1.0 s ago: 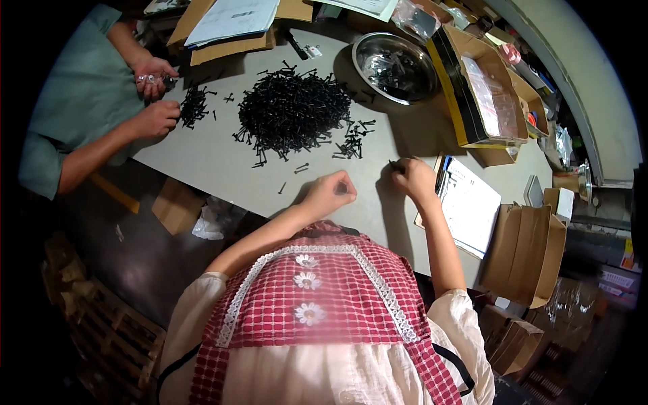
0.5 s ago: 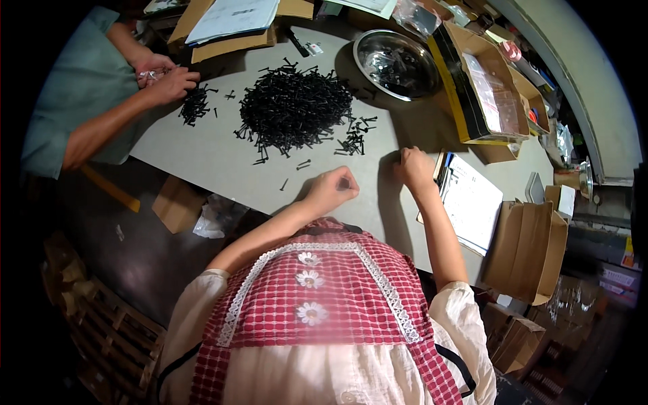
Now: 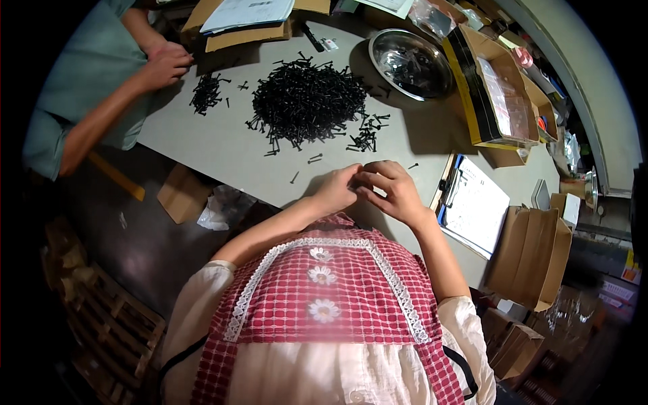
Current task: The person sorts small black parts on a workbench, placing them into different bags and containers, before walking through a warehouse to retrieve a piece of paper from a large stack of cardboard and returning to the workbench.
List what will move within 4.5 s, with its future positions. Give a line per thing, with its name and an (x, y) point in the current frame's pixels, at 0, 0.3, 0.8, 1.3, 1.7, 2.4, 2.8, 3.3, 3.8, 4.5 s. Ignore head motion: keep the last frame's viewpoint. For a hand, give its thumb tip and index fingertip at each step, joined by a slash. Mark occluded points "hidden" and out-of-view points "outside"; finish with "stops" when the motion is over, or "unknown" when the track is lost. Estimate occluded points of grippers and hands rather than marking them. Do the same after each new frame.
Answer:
small clear bag of black screws: (354, 183) (353, 183) (357, 189) (366, 185) (360, 183) (391, 139) hidden hidden hidden hidden
empty clear plastic bag: hidden hidden hidden hidden hidden hidden (488, 106) (514, 93) (388, 168) (368, 195)
left hand: (364, 189)/(366, 179) (368, 192)/(366, 186) (362, 195)/(366, 183) (359, 178)/(359, 175) (356, 180)/(355, 178) (342, 153)/(346, 152) (334, 156)/(338, 152) (335, 154)/(339, 143) (383, 163)/(382, 159) (373, 191)/(361, 187)
right hand: (368, 191)/(362, 178) (411, 172)/(406, 153) (372, 194)/(365, 180) (372, 185)/(376, 181) (363, 188)/(370, 183) (406, 142)/(404, 143) (489, 114)/(493, 106) (522, 100)/(510, 97) (395, 176)/(392, 170) (369, 198)/(369, 197)

